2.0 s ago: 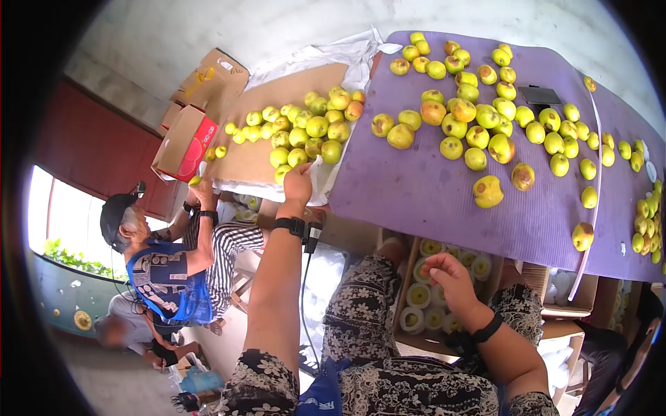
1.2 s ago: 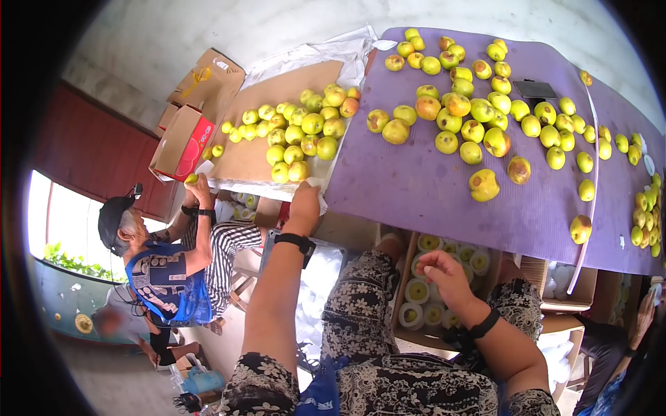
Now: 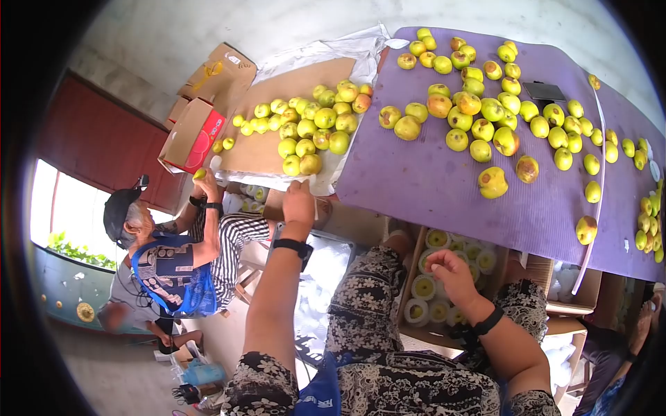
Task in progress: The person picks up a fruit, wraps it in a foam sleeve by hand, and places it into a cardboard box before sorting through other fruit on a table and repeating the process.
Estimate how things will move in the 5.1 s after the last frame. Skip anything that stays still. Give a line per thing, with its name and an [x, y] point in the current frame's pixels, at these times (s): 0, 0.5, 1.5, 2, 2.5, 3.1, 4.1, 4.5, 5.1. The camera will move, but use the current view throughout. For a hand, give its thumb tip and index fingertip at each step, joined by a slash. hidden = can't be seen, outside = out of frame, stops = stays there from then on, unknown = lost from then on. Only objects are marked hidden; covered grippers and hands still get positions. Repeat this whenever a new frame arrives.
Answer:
white foam net sleeve: [318, 187] [331, 225] [359, 300] [407, 378] [433, 409] outside [417, 403] [386, 380] [382, 374]
left hand: [306, 193]/[306, 183] [326, 229]/[331, 222] [343, 289]/[358, 273] [405, 363]/[413, 351] [435, 395]/[439, 387] outside/[446, 409] [422, 393]/[419, 384] [385, 366]/[382, 359] [378, 362]/[379, 352]
right hand: [434, 267]/[429, 261] [432, 269]/[428, 263] [415, 300]/[410, 289] [429, 376]/[434, 372] [452, 407]/[463, 408] [458, 413]/[466, 413] [492, 391]/[495, 394] [539, 266]/[538, 266] [506, 277]/[513, 273]

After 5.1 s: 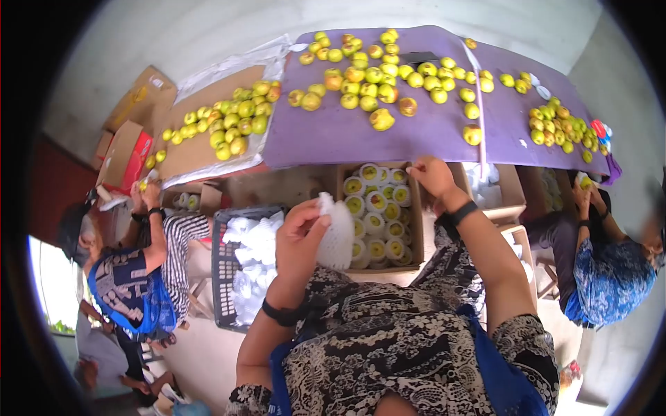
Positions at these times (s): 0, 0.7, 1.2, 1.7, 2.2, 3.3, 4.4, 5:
white foam net sleeve: [334, 233] [359, 232] [345, 233] [342, 219] [328, 218] [320, 236] [326, 228] [328, 225]
yellow apple with red-brown patch: [472, 135] [472, 135] [472, 135] [472, 135] [472, 135] [470, 133] [406, 133] [406, 133]
left hand: [326, 219]/[324, 210] [345, 238]/[347, 228] [338, 227]/[341, 225] [347, 236]/[332, 206] [325, 227]/[320, 207] [305, 235]/[307, 227] [310, 234]/[314, 223] [313, 229]/[318, 220]
right hand: [410, 170]/[417, 169] [378, 215]/[375, 206] [361, 259]/[360, 239] [358, 212]/[357, 212] [340, 208]/[340, 210] [470, 136]/[480, 129] [428, 88]/[440, 77] [430, 74]/[429, 72]

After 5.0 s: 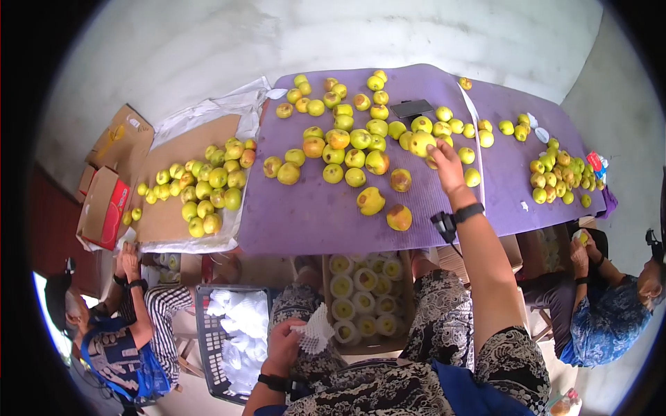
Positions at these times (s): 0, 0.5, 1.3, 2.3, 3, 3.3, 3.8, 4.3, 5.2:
white foam net sleeve: [315, 330] [336, 338] [325, 373] [332, 368] [320, 378] [319, 383] [303, 361] [316, 357] [309, 361]
yellow-green apple: [421, 145] [360, 318] [387, 288] [420, 281] [324, 377] [328, 381] [339, 358] [339, 365] [327, 371]
left hand: [300, 335]/[304, 325] [322, 335]/[321, 332] [311, 369]/[306, 363] [314, 364]/[312, 358] [309, 365]/[307, 358] [310, 367]/[311, 361] [329, 396]/[313, 390] [325, 383]/[313, 380] [301, 382]/[320, 355]
right hand: [429, 147]/[428, 140] [386, 317]/[353, 297] [399, 286]/[385, 280] [441, 287]/[420, 268] [337, 390]/[321, 364] [340, 395]/[321, 366] [347, 369]/[338, 344] [351, 362]/[337, 350] [338, 384]/[340, 359]

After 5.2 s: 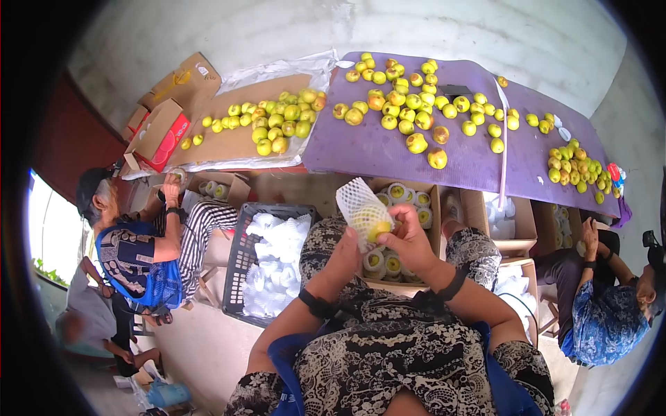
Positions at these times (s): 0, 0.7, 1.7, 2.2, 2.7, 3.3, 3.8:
white foam net sleeve: [363, 211] [362, 209] [368, 224] [369, 231] [372, 239] [361, 231] [374, 220]
left hand: [352, 226]/[371, 214] [372, 235]/[377, 205] [378, 254]/[353, 214] [377, 258]/[357, 218] [387, 261]/[372, 217] [380, 254]/[380, 223] [381, 245]/[369, 202]
right hand: [381, 238]/[388, 214] [381, 240]/[391, 223] [393, 214]/[384, 213] [393, 231]/[380, 223] [388, 256]/[368, 228] [379, 257]/[376, 209] [388, 240]/[370, 207]

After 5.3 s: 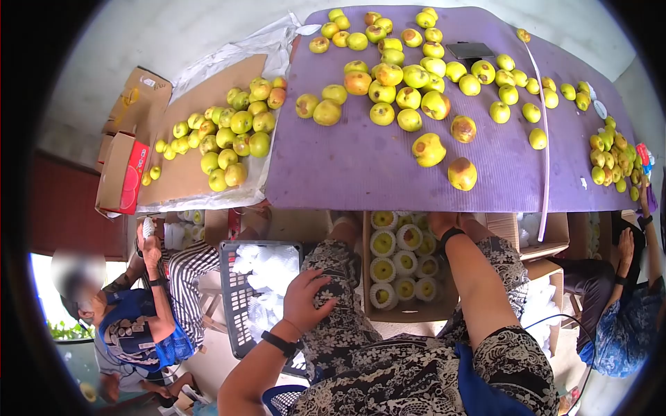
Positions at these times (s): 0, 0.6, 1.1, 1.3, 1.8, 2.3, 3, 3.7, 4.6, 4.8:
bruised yellow-orange apple: [383, 25] [383, 25] [383, 25] [383, 25] [383, 25] [383, 25] [383, 25] [379, 22] [391, 4] outside
left hand: [332, 301]/[327, 280] [340, 310]/[332, 290] [335, 329]/[326, 308] [337, 338]/[326, 314] [357, 329]/[348, 298] [357, 327]/[356, 299] [292, 210]/[306, 171] [296, 202]/[315, 172] stops
right hand: [432, 202]/[432, 194] [458, 241]/[462, 229] [504, 295]/[509, 271] [504, 287]/[510, 263] [480, 270]/[485, 250] [477, 273]/[476, 256] [472, 64]/[469, 60] [386, 21]/[381, 20] [394, 8]/[397, 2] [392, 3]/outside

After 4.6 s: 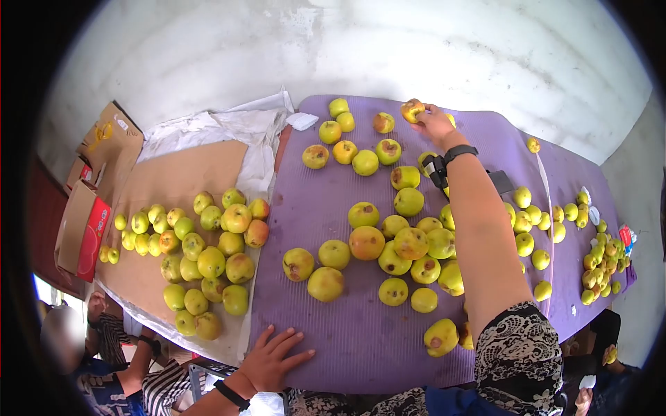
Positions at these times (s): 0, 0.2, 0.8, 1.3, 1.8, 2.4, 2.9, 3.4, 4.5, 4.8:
yellow apple with red-brown patch: [467, 337] [467, 337] [467, 337] [467, 337] [467, 337] [467, 337] [467, 337] [473, 345] [478, 334] [520, 284]
bruised yellow-orange apple: [413, 111] [416, 108] [400, 117] [410, 140] [419, 144] stops
left hand: [288, 376]/[313, 355] [287, 375]/[312, 355] [289, 376]/[311, 355] [289, 379]/[311, 355] [289, 379]/[311, 356] [292, 399]/[297, 385] outside outside outside [306, 406]/[304, 385]
right hand: [416, 118]/[418, 108] [422, 119]/[416, 98] [403, 132]/[405, 111] [411, 153]/[421, 133] [434, 146]/[444, 131] [563, 310]/[560, 300] outside/[496, 414] [464, 380]/[489, 351] [479, 362]/[490, 335] [528, 317]/[528, 289]

